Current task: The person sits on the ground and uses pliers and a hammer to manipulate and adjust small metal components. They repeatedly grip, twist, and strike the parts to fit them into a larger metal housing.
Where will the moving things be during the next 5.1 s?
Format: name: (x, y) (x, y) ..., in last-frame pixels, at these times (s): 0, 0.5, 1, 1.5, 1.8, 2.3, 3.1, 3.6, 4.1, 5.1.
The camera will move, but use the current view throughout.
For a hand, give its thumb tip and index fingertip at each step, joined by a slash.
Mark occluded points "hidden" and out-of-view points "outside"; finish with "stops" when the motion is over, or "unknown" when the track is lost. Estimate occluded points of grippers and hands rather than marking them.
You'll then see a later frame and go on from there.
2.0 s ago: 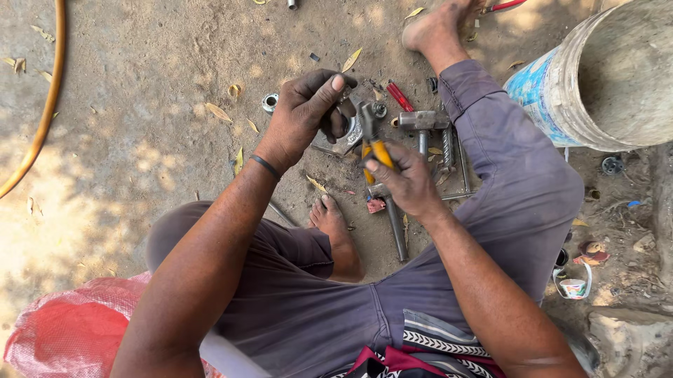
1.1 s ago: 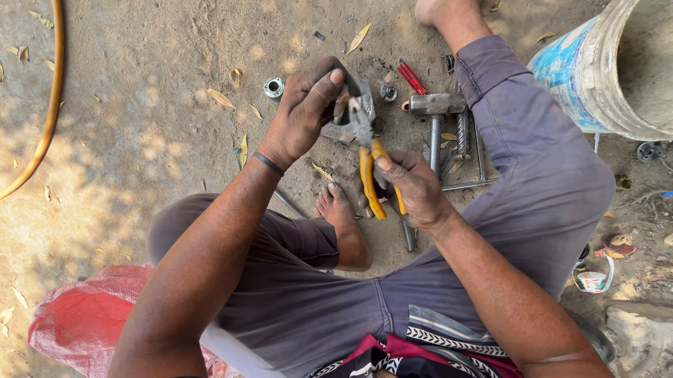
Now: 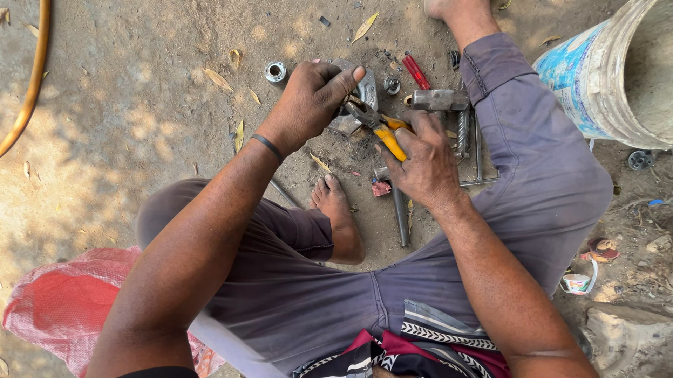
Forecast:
yellow-handled pliers: (381, 126) (394, 112) (398, 119) (427, 97) (405, 109) (399, 114) (458, 103) (424, 105) (398, 118) (414, 119)
small metal component: (346, 101) (350, 85) (365, 94) (342, 79) (368, 85) (366, 91) outside (380, 75) (366, 89) (390, 78)
left hand: (360, 69)/(346, 101) (353, 48)/(351, 80) (375, 64)/(371, 90) (335, 42)/(352, 74) (371, 50)/(368, 80) (373, 61)/(367, 87) outside (384, 38)/(385, 67) (372, 51)/(371, 84) (410, 99)/(384, 70)
right hand: (378, 151)/(395, 140) (383, 135)/(400, 125) (392, 141)/(407, 130) (403, 121)/(414, 120) (394, 131)/(411, 119) (394, 135)/(411, 124) (436, 124)/(428, 128) (413, 128)/(432, 111) (397, 139)/(414, 128) (399, 145)/(407, 151)

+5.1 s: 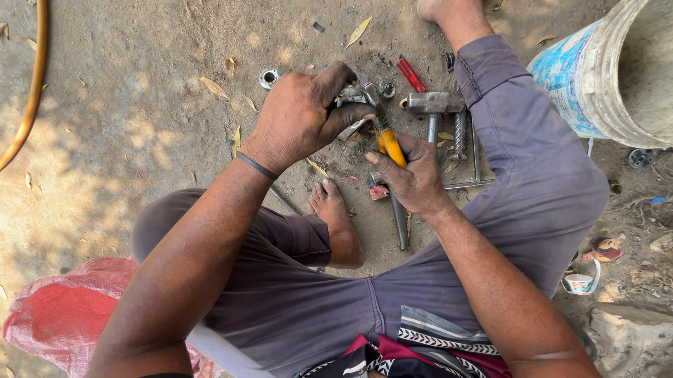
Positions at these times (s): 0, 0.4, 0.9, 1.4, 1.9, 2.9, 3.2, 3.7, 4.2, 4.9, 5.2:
yellow-handled pliers: (383, 131) (390, 118) (412, 100) (418, 97) (407, 107) (380, 117) (394, 117) (401, 110) (367, 131) (371, 124) (375, 122)
small metal component: (351, 96) (356, 88) (376, 72) (369, 62) (382, 70) (342, 77) (358, 77) (392, 61) (351, 99) (348, 93) (353, 88)
left hand: (371, 116)/(346, 88) (374, 95)/(358, 101) (368, 76)/(368, 87) (374, 78)/(365, 49) (389, 89)/(377, 57) (338, 75)/(346, 64) (352, 70)/(368, 66) (391, 74)/(404, 35) (355, 72)/(339, 104) (346, 65)/(344, 100) (356, 61)/(353, 84)
right hand: (368, 157)/(378, 162) (385, 132)/(400, 138) (405, 110)/(426, 114) (407, 119)/(418, 106) (398, 129)/(408, 126) (372, 141)/(383, 137) (385, 149)/(386, 134) (400, 146)/(388, 141) (361, 169)/(370, 164) (367, 162)/(375, 136) (374, 158)/(381, 134)

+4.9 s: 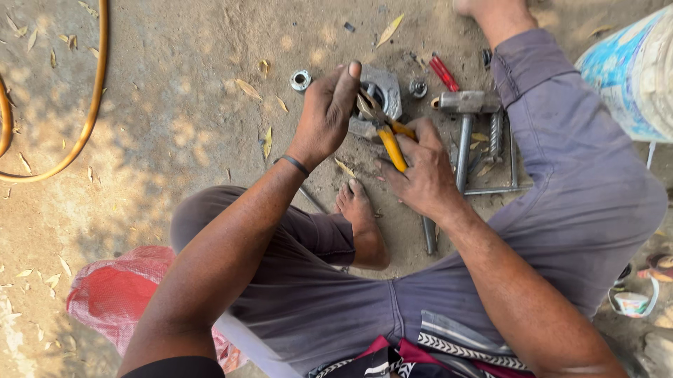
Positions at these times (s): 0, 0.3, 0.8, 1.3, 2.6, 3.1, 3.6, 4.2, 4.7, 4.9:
yellow-handled pliers: (384, 127) (388, 125) (364, 157) (365, 158) (360, 166) (371, 160) (368, 161) (363, 161) (392, 152) (397, 141)
small metal component: (359, 97) (363, 93) hidden hidden hidden hidden hidden (303, 96) hidden hidden
left hand: (355, 69)/(356, 103) (364, 66)/(364, 88) (345, 84)/(355, 96) (352, 94)/(358, 108) (348, 85)/(362, 96) (330, 75)/(350, 97) (350, 87)/(368, 85) (280, 49)/(328, 100) (370, 68)/(386, 76) (376, 73)/(384, 80)
right hand: (378, 165)/(387, 139) (387, 161)/(395, 137) (353, 204)/(346, 197) (357, 204)/(356, 187) (362, 201)/(347, 183) (366, 197)/(361, 173) (366, 198)/(355, 179) (365, 206)/(357, 188) (395, 179)/(387, 171) (394, 169)/(391, 157)

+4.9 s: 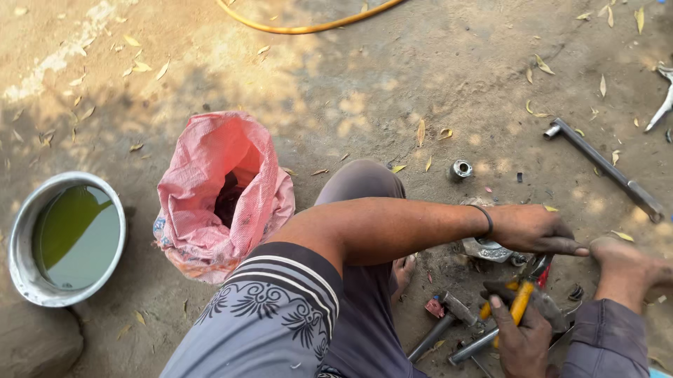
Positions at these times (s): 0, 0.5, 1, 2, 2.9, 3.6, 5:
yellow-handled pliers: (519, 289) (516, 276) (532, 268) (488, 289) (484, 285) (476, 305) (476, 305)
small metal component: hidden hidden hidden (545, 261) hidden (564, 283) (568, 307)
left hand: (594, 257)/(563, 254) (569, 241)/(539, 248) (571, 234)/(540, 245) (574, 255)/(530, 260) (569, 255)/(525, 258) (557, 276)/(566, 281) (544, 294)/(556, 300)
right hand: (495, 300)/(496, 290) (476, 269)/(478, 260) (467, 253)/(476, 246) (484, 309)/(488, 299) (473, 304)/(484, 302) (545, 307)/(550, 300) (570, 317)/(569, 308)

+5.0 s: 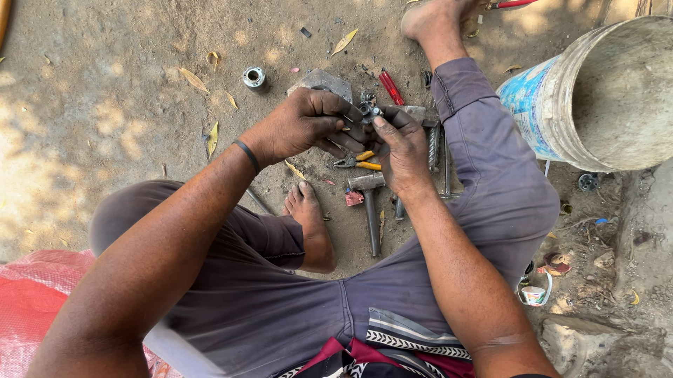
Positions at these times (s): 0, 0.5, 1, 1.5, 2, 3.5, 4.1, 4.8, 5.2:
small metal component: (369, 111) (367, 109) (368, 113) (366, 116) (369, 118) (364, 120) (364, 126) (369, 125) (372, 123)
left hand: (342, 122)/(357, 116) (360, 125)/(374, 99) (368, 137)/(369, 99) (369, 141)/(367, 95) (372, 143)/(364, 104) (362, 136)/(356, 94) (367, 144)/(360, 112) (369, 127)/(355, 117) (355, 111)/(351, 106)
right hand: (378, 117)/(375, 109) (371, 122)/(375, 113) (380, 123)/(382, 117) (377, 123)/(381, 115) (380, 123)/(384, 114) (376, 123)/(376, 122) (379, 128)/(375, 122) (369, 131)/(377, 127) (362, 132)/(370, 107)

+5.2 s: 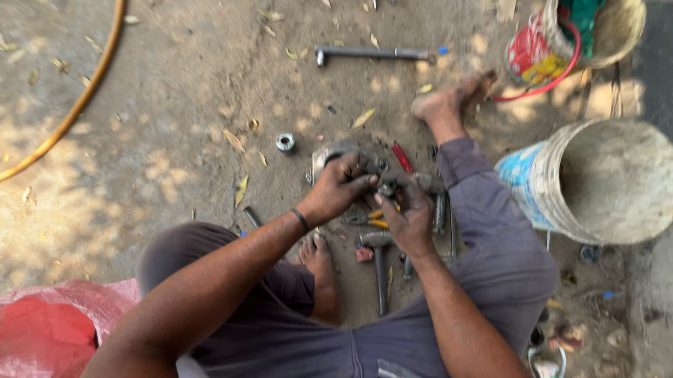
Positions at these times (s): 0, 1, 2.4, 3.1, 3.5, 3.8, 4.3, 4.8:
yellow-handled pliers: (373, 219) (373, 219) (373, 219) (373, 219) (373, 219) (360, 226) (359, 205) (362, 188)
small metal component: (387, 189) (384, 192) (380, 192) (366, 173) (343, 145) (319, 145) (314, 142) (344, 129)
left hand: (374, 178)/(370, 174) (370, 195)/(377, 180) (366, 195)/(369, 185) (372, 184)/(364, 178) (350, 157)/(350, 138) (323, 157)/(334, 135) (306, 134)/(325, 130) (339, 128)/(341, 122)
right hand: (378, 196)/(386, 176) (372, 204)/(387, 182) (369, 205)/(384, 177) (356, 193)/(378, 169) (352, 222)/(362, 190) (358, 228)/(366, 216) (353, 225)/(357, 220) (358, 212)/(347, 193)

